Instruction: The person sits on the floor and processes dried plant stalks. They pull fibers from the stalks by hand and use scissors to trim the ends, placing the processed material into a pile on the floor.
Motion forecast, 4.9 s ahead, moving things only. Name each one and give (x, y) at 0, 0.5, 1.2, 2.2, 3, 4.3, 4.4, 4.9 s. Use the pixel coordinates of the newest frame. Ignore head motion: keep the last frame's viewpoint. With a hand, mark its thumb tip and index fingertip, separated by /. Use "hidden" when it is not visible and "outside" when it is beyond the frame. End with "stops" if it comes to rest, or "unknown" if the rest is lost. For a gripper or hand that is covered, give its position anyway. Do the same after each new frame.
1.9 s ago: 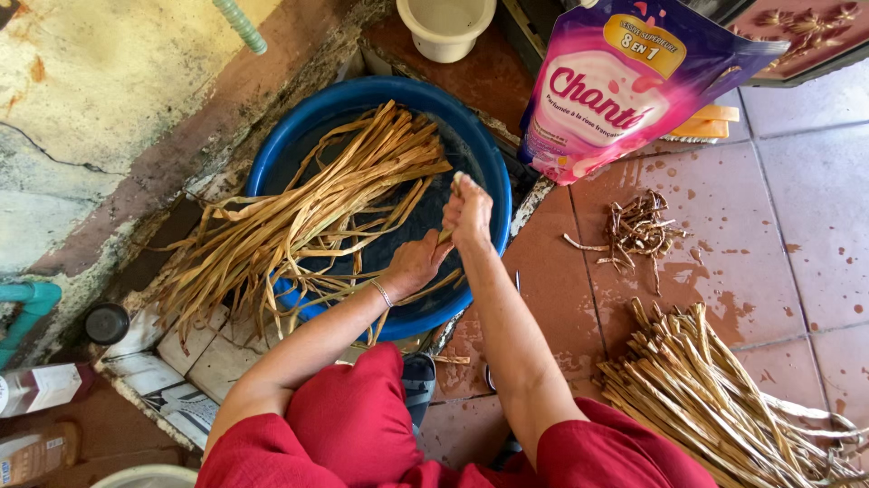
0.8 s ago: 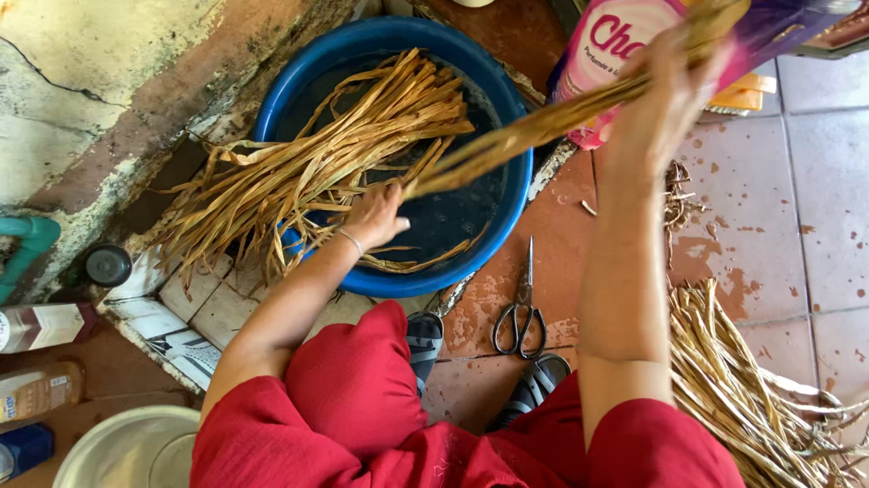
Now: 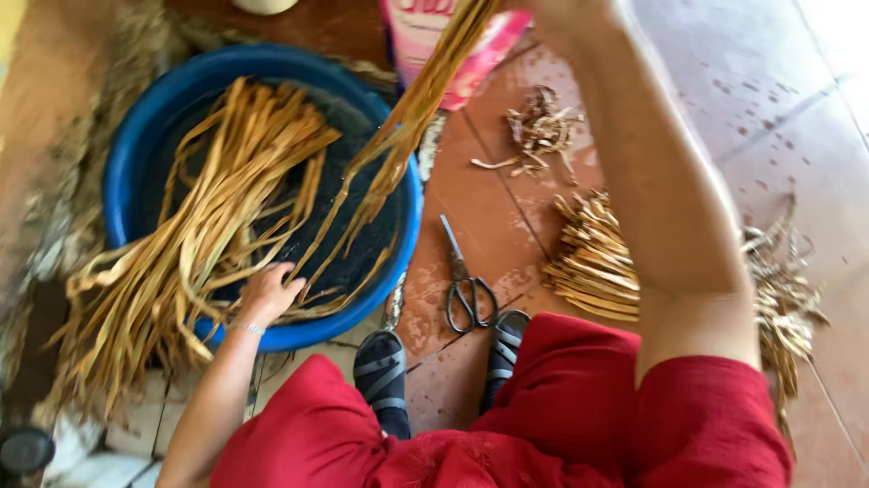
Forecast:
small bunch of dried stalks: (411, 108) (751, 97) (733, 240) hidden hidden hidden hidden hidden
small bunch of dried stalks: hidden hidden hidden hidden hidden (359, 213) (382, 211) (407, 195)
left hand: (302, 281)/(291, 266) (293, 283)/(284, 272) (304, 289)/(295, 274) (288, 296)/(281, 285) (341, 261)/(339, 259) (358, 223)/(360, 230) (364, 230)/(364, 237) (331, 245)/(334, 256)
right hand: (462, 17)/(459, 35) (733, 117)/(732, 97) (599, 216)/(604, 195) (614, 260)/(617, 223) (533, 256)/(522, 225) (378, 162)/(369, 174) (418, 141)/(408, 154) (531, 100)/(518, 100)

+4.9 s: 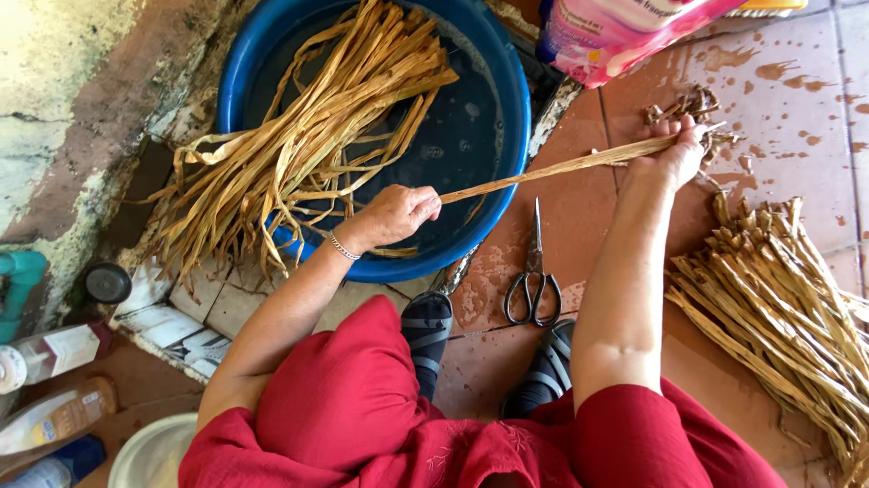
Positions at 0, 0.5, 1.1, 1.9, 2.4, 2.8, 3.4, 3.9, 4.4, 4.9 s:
small bunch of dried stalks: (523, 176) (406, 205) (418, 221) (465, 177) (519, 179) (490, 202) (451, 255) (444, 219) (511, 189) (555, 178)
left hand: (436, 202)/(432, 212) (351, 225)/(366, 218) (383, 254)/(384, 251) (458, 177)/(453, 180) (441, 215)/(440, 222) (360, 227)/(360, 229) (386, 198)/(381, 201) (452, 173)/(446, 181) (441, 210)/(439, 217) (371, 210)/(375, 219)
right hand: (698, 124)/(686, 119) (461, 166)/(458, 159) (460, 176)/(454, 170) (491, 138)/(479, 144) (662, 106)/(660, 117) (594, 129)/(601, 125) (468, 175)/(468, 173) (459, 158)/(445, 156) (676, 117)/(666, 122) (769, 111)/(763, 108)

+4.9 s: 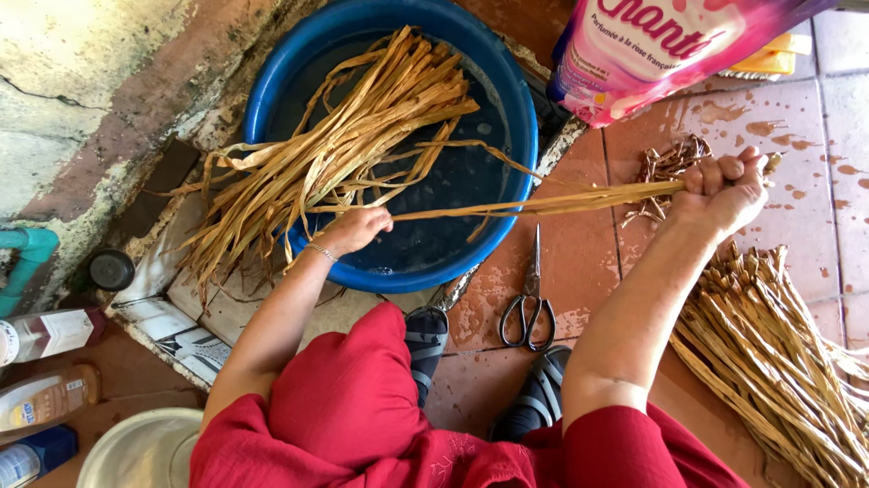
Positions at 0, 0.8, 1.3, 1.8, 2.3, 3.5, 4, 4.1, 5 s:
small bunch of dried stalks: (563, 203) (448, 248) (446, 244) (459, 220) (459, 222) (510, 200) (436, 252) (436, 248) (453, 210)
left hand: (386, 220)/(387, 230) (401, 207)/(401, 198) (409, 171)/(408, 169) (434, 215)/(434, 201) (460, 179)/(457, 177) (370, 231)/(368, 234) (416, 181)/(420, 164) (403, 184)/(396, 166) (435, 173)/(430, 171)
right hand: (758, 160)/(753, 156) (478, 179)/(476, 175) (484, 163)/(476, 169) (492, 143)/(487, 139) (479, 158)/(470, 156) (609, 138)/(607, 139) (473, 177)/(464, 186) (469, 181)/(464, 184) (503, 139)/(495, 132)

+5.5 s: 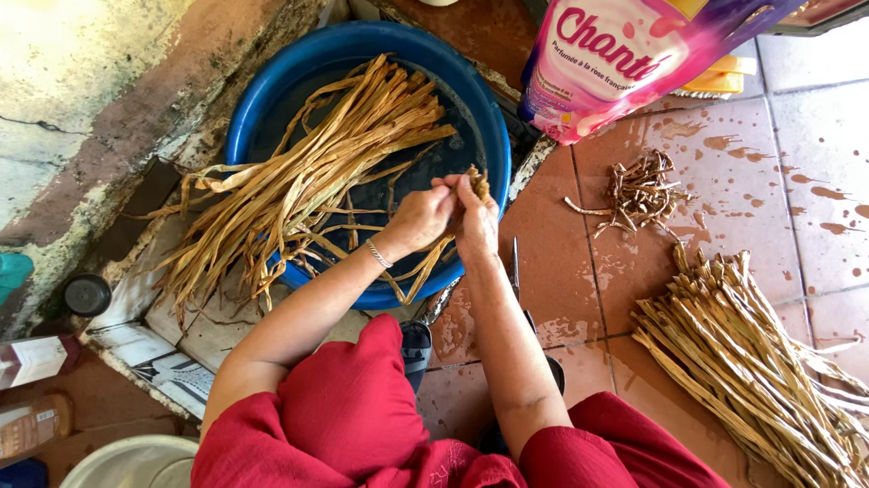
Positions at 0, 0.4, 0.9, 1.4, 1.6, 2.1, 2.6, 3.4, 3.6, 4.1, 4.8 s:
small bunch of dried stalks: (441, 244) (482, 206) (528, 195) (492, 220) (454, 226) (443, 249) (439, 222) (460, 204) (474, 201) (529, 190) (490, 223)
left hand: (456, 196)/(450, 205) (464, 214)/(458, 216) (423, 237)/(417, 238) (351, 247)/(352, 246) (350, 203)/(360, 194) (384, 197)/(386, 189) (401, 233)/(405, 223) (450, 208)/(442, 213) (443, 219)/(435, 223) (403, 237)/(399, 247) (346, 213)/(353, 212)
right hand: (465, 177)/(452, 179) (556, 153)/(547, 159) (684, 157)/(680, 155) (589, 165)/(580, 174) (513, 165)/(509, 174) (463, 188)/(465, 189) (473, 169)/(469, 163) (491, 164)/(481, 166) (549, 151)/(536, 158) (688, 155)/(685, 157) (572, 162)/(574, 173)

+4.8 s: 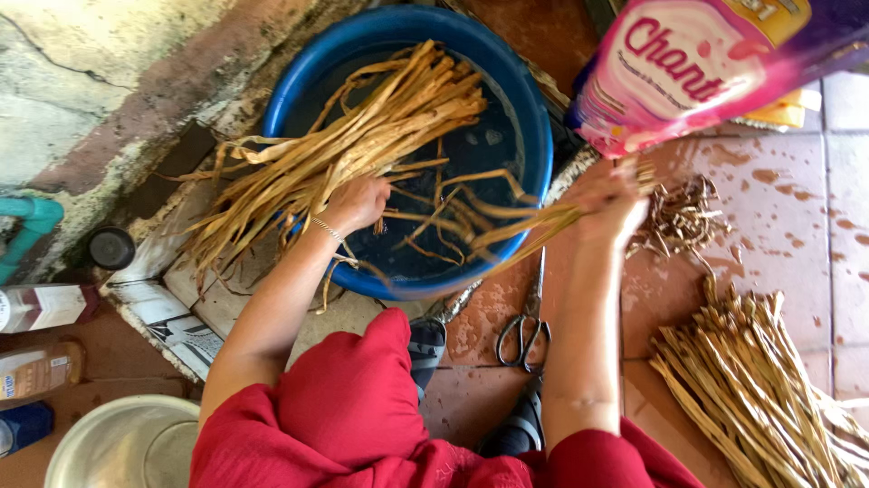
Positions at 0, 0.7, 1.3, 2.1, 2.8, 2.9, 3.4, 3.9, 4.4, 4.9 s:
small bunch of dried stalks: (523, 226) (462, 255) (470, 243) (491, 221) (559, 207) (577, 202) (571, 208) (482, 248) (472, 256) (468, 240)
left hand: (377, 199)/(384, 198) (410, 184)/(415, 188) (451, 214)/(458, 212) (473, 220)/(463, 227) (451, 232)/(441, 238) (444, 236)/(434, 247) (390, 228)/(387, 241) (374, 184)/(374, 183) (389, 150)/(387, 153) (432, 207)/(437, 204)
right hand: (618, 174)/(619, 186) (491, 190)/(483, 188) (490, 186)/(492, 181) (557, 170)/(548, 170) (689, 164)/(692, 168) (727, 174)/(720, 174) (736, 192)/(726, 188) (530, 185)/(536, 180) (493, 198)/(494, 196) (514, 173)/(506, 163)

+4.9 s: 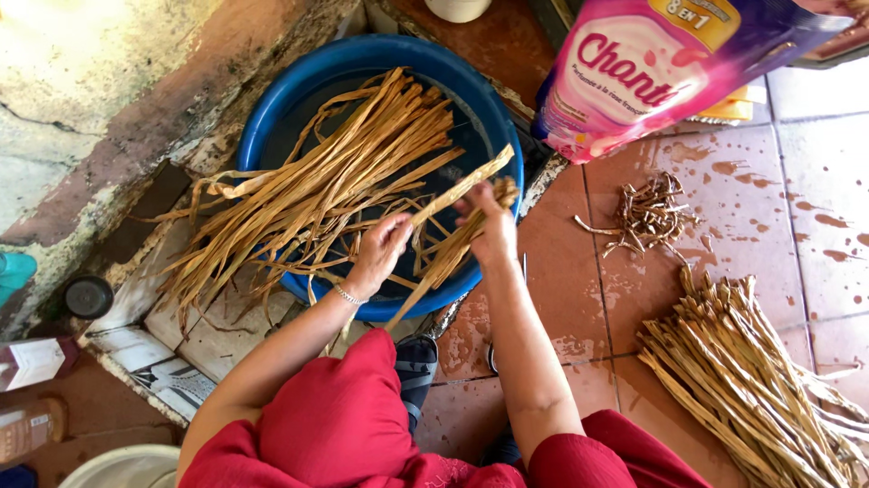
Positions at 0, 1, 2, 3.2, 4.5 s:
small bunch of dried stalks: (448, 258) (439, 260) (517, 221) (437, 267) (461, 235)
left hand: (409, 228)/(415, 225) (448, 213)/(447, 219) (427, 259)/(422, 272) (397, 205)/(398, 195) (453, 220)/(447, 227)
right hand: (485, 189)/(477, 179) (454, 201)/(445, 197) (644, 169)/(641, 168) (462, 219)/(465, 216) (497, 186)/(482, 188)

